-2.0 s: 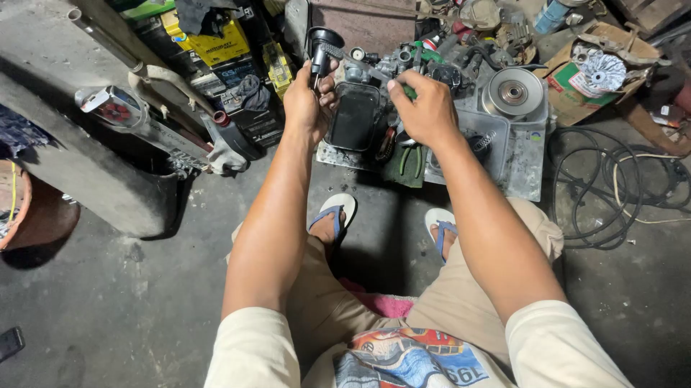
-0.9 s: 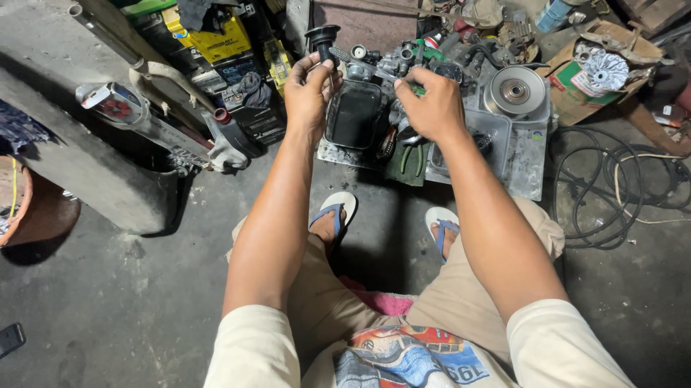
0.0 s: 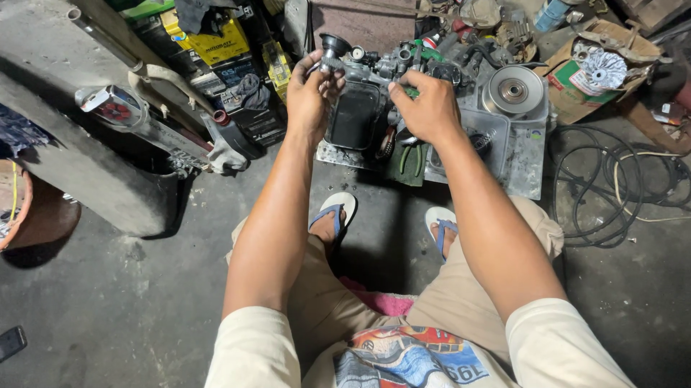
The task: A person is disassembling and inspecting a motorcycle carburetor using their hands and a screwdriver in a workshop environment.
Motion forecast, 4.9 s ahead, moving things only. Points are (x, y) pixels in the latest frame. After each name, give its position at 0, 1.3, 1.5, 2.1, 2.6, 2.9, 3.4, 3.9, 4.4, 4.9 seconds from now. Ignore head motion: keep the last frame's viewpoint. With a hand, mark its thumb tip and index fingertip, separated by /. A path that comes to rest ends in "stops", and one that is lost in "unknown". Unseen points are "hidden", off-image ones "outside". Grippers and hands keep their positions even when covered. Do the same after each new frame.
toothbrush with green grip: (369, 75) (381, 67) (381, 62) (377, 71) (374, 107) (379, 131) (376, 64) (365, 78) stops
left hand: (322, 71)/(320, 53) (326, 72)/(319, 54) (327, 70)/(321, 56) (314, 70)/(313, 63) (324, 70)/(315, 63) (317, 58)/(319, 69) (316, 64)/(318, 59) (314, 64)/(319, 71) (329, 69)/(321, 64) (308, 58)/(327, 75)
right hand: (395, 88)/(400, 88) (406, 80)/(412, 97) (408, 74)/(422, 102) (403, 90)/(404, 81) (394, 118)/(398, 116) (395, 137)/(400, 135) (401, 83)/(402, 80) (386, 97)/(390, 88) stops

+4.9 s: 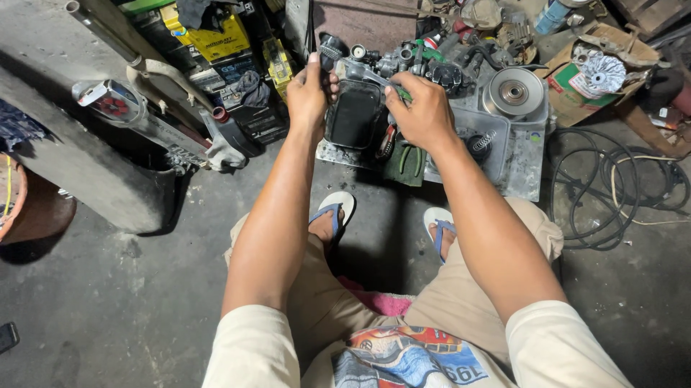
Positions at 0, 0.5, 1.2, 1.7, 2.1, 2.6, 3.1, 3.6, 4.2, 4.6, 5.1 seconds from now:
left hand: (311, 56)/(330, 73) (312, 61)/(334, 69) (310, 55)/(336, 72) (309, 56)/(336, 75) (332, 62)/(333, 73) (337, 69)/(328, 69) (330, 67)/(327, 63) (332, 67)/(323, 59) (332, 67)/(322, 56) (331, 67)/(322, 57) (333, 68)/(326, 61)

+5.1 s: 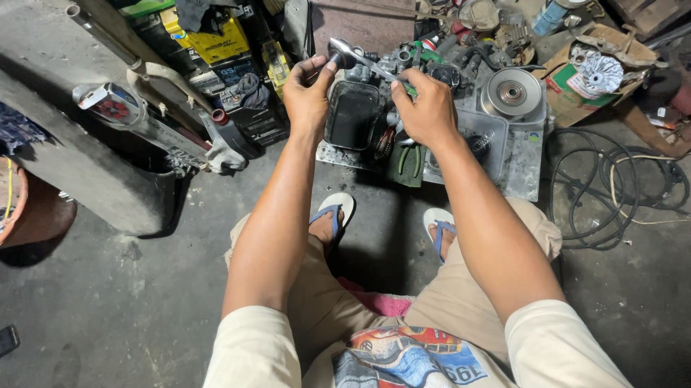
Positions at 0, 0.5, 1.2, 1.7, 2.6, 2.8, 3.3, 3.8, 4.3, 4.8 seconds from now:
toothbrush with green grip: (375, 67) (375, 63) (374, 65) (373, 65) (375, 61) (380, 55) (373, 64) (375, 60) (376, 62) (402, 87)
left hand: (330, 68)/(324, 61) (333, 70)/(323, 61) (328, 67)/(320, 61) (334, 74)/(323, 57) (334, 78)/(331, 55) (333, 79)/(327, 57) (331, 72)/(324, 53) (328, 73)/(317, 55) (340, 87)/(344, 61) (331, 66)/(325, 55)
right hand: (398, 86)/(400, 82) (399, 85)/(401, 79) (397, 84)/(399, 81) (397, 85)/(399, 81) (400, 80)/(401, 76) (403, 77)/(406, 72) (397, 84)/(401, 79) (399, 80)/(403, 79) (400, 79)/(404, 81) (399, 91)/(404, 102)

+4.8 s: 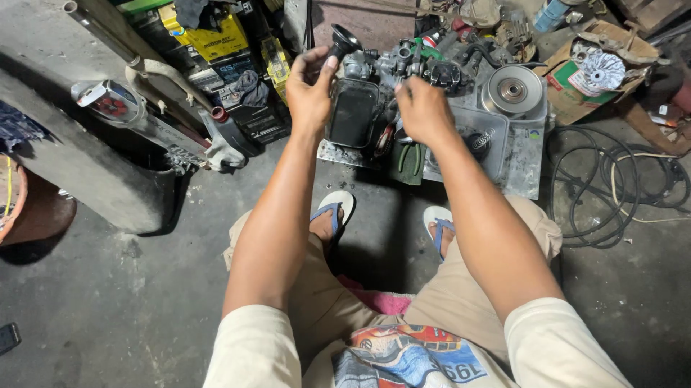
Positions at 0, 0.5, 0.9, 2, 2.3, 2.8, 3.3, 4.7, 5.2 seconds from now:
toothbrush with green grip: (404, 84) (391, 89) (377, 123) (386, 57) (388, 62) (384, 71) (388, 64) (382, 70) (384, 71)
left hand: (333, 62)/(327, 51) (328, 58)/(335, 41) (329, 61)/(330, 50) (342, 75)/(339, 60) (343, 75)/(340, 58) (336, 71)/(327, 54) (339, 75)/(330, 57) (338, 74)/(328, 63) (339, 75)/(326, 57)
right hand: (401, 88)/(405, 99) (412, 105)/(410, 104) (392, 129)/(398, 131) (408, 68)/(418, 75) (409, 68)/(417, 76) (410, 79)/(421, 80) (407, 71)/(416, 74) (403, 78)/(413, 81) (403, 78)/(412, 77)

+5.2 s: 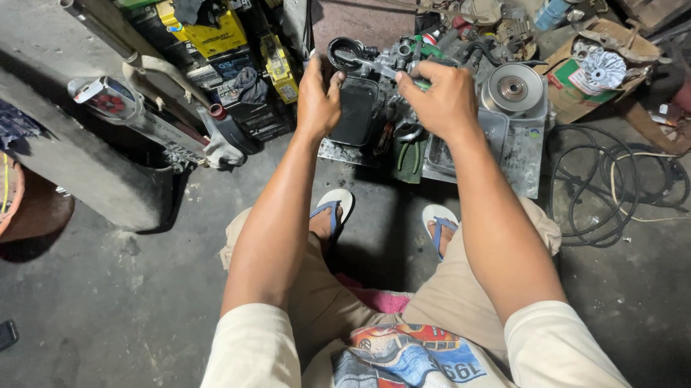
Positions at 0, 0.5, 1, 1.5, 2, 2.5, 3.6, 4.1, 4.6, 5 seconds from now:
left hand: (338, 74)/(326, 56) (342, 73)/(331, 58) (339, 73)/(331, 58) (338, 76)/(330, 60) (337, 72)/(329, 58) (327, 74)/(319, 53) (330, 74)/(320, 58) (342, 77)/(331, 57) (329, 72)/(320, 55) (344, 78)/(337, 69)
right hand: (403, 77)/(412, 77) (403, 74)/(418, 97) (410, 73)/(422, 69) (405, 83)/(418, 82) (404, 71)/(412, 70) (400, 82)/(410, 86) (402, 83)/(415, 84) (403, 73)/(413, 75) (402, 81)/(415, 82) (401, 76)/(412, 74)

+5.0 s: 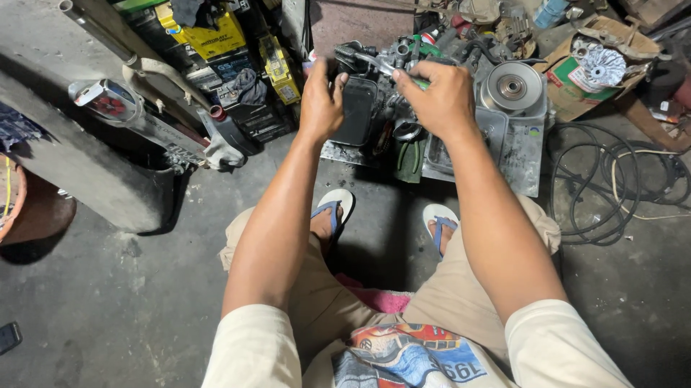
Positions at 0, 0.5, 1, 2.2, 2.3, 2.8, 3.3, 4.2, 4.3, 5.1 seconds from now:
black carburetor slide with rubber diaphragm: (347, 59) (339, 52) (341, 71) (347, 61) (350, 60) (388, 62) (443, 65) (470, 73) (470, 72) (464, 72)
toothbrush with green grip: (382, 65) (396, 63) (393, 69) (354, 135) (356, 134) (376, 145) (376, 145) (376, 145) (376, 145) hidden
gray metal carburetor body: (403, 108) (403, 108) (403, 108) (403, 108) (403, 108) (403, 108) (403, 108) (421, 102) (420, 102) (428, 94)
left hand: (343, 77)/(336, 69) (339, 69)/(329, 53) (340, 79)/(329, 55) (340, 71)/(328, 62) (339, 71)/(329, 62) (367, 60)/(369, 69) (409, 68)/(411, 78) (405, 124)/(390, 83) (408, 132)/(388, 80) (410, 130)/(405, 79)
right hand: (400, 75)/(412, 73) (415, 71)/(424, 80) (411, 77)/(424, 87) (381, 151)/(379, 146) (380, 150)/(380, 143) (402, 88)/(417, 34) (438, 79)/(447, 45) (459, 90)/(466, 55) (459, 90)/(466, 56) (455, 91)/(459, 58)

